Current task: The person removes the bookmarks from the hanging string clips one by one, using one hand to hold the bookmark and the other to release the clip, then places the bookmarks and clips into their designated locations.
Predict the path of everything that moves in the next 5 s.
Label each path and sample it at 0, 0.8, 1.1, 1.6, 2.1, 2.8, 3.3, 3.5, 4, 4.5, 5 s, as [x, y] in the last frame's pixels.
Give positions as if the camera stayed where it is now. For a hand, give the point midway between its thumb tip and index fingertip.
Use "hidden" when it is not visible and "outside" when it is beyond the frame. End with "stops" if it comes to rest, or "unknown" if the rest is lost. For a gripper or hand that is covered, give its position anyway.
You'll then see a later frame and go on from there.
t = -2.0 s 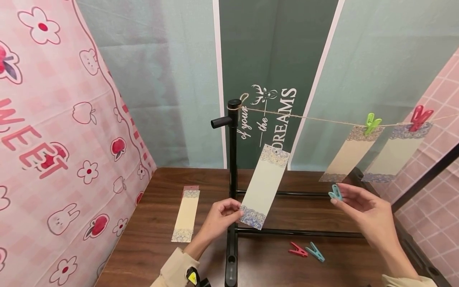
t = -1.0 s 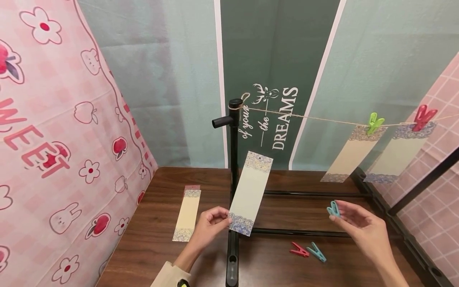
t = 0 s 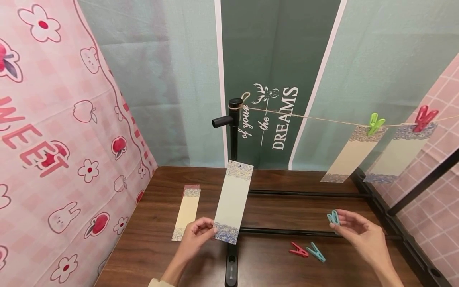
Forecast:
pale green bookmark with blue floral ends: [232, 202] [212, 209] [207, 211] [198, 209] [190, 209] [188, 213] [189, 216] [188, 217] stops
blue clothespin: [334, 218] [333, 230] [332, 234] [331, 237] [329, 239] [328, 241] [328, 244] [328, 245] [329, 248] [327, 250] [326, 253]
left hand: [220, 232] [200, 241] [195, 242] [188, 239] [182, 237] [178, 238] [179, 240] [178, 240] [178, 242] stops
right hand: [343, 220] [340, 231] [338, 236] [337, 240] [336, 243] [336, 244] [336, 249] [337, 250] [337, 253] [335, 255] [334, 258]

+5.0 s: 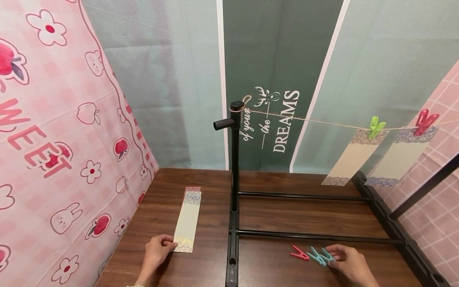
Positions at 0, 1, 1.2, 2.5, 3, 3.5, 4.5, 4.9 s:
left hand: [178, 246] [180, 241] [182, 238] [200, 226] [211, 223] [218, 222] [233, 220] [244, 216]
right hand: [335, 261] [336, 249] [336, 245] [342, 227] [349, 219] [361, 209] [384, 194] [393, 187]

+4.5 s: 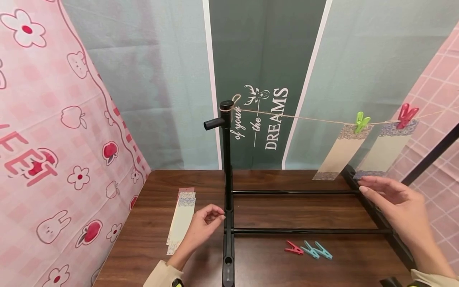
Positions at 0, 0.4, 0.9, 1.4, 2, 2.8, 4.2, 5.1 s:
left hand: [227, 219] [238, 215] [243, 211] [256, 205] [270, 199] [286, 190] [313, 176] [322, 176]
right hand: [371, 186] [379, 179] [388, 167] [393, 149] [394, 136] [388, 125] [381, 119] [376, 118]

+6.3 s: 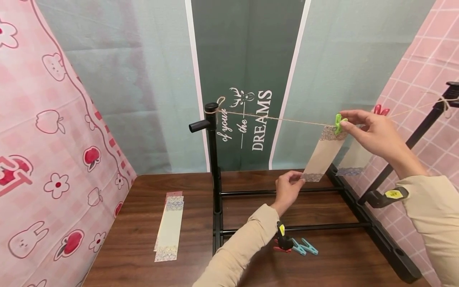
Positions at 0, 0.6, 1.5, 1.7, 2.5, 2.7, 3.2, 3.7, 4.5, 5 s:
cream bookmark with patterned ends: [323, 155] [324, 155] [323, 152] [322, 152] [316, 152] [317, 153] [314, 155] [310, 156] [304, 161] [297, 161]
green clothespin: [339, 124] [341, 123] [342, 120] [343, 116] [346, 112] [348, 114] [351, 116] [355, 120] [352, 131] [349, 140]
left hand: [311, 179] [310, 179] [307, 178] [305, 177] [300, 178] [300, 179] [296, 181] [291, 182] [284, 188] [280, 190]
right hand: [349, 119] [353, 119] [354, 115] [355, 113] [357, 111] [358, 115] [363, 115] [366, 117] [363, 129] [358, 139]

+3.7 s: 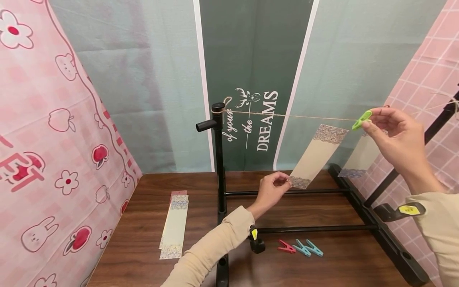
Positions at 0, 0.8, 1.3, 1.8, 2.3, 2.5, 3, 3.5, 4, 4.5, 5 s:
cream bookmark with patterned ends: [316, 157] [310, 162] [303, 161] [298, 162] [290, 164] [287, 165] [280, 169] [272, 175] [269, 185] [266, 194] [257, 198]
green clothespin: [362, 120] [359, 132] [357, 141] [353, 147] [352, 151] [350, 157] [346, 167] [342, 179] [340, 187] [336, 196] [334, 205]
left hand: [297, 183] [289, 188] [285, 191] [279, 190] [272, 193] [270, 194] [264, 198] [257, 203] [252, 212] [248, 221] [239, 227]
right hand: [374, 118] [371, 130] [366, 140] [363, 147] [360, 154] [358, 161] [355, 172] [352, 182] [349, 192] [346, 201] [343, 209]

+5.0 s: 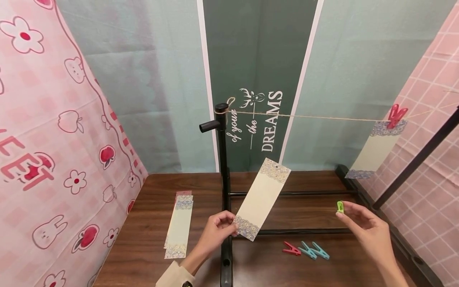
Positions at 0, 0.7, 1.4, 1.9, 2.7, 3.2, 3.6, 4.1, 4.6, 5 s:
cream bookmark with patterned ends: [261, 199] [250, 207] [238, 210] [227, 212] [204, 209] [197, 210] [193, 213] [190, 215] [187, 217] [185, 218]
green clothespin: [340, 207] [339, 216] [337, 224] [337, 227] [337, 234] [335, 237] [333, 241] [334, 245] [334, 246] [335, 249]
left hand: [243, 228] [232, 237] [223, 244] [214, 246] [198, 244] [189, 245] [186, 246] [183, 246] [180, 246] [179, 246]
right hand: [350, 211] [348, 220] [346, 227] [345, 231] [344, 237] [342, 242] [340, 245] [340, 247] [340, 251] [342, 253]

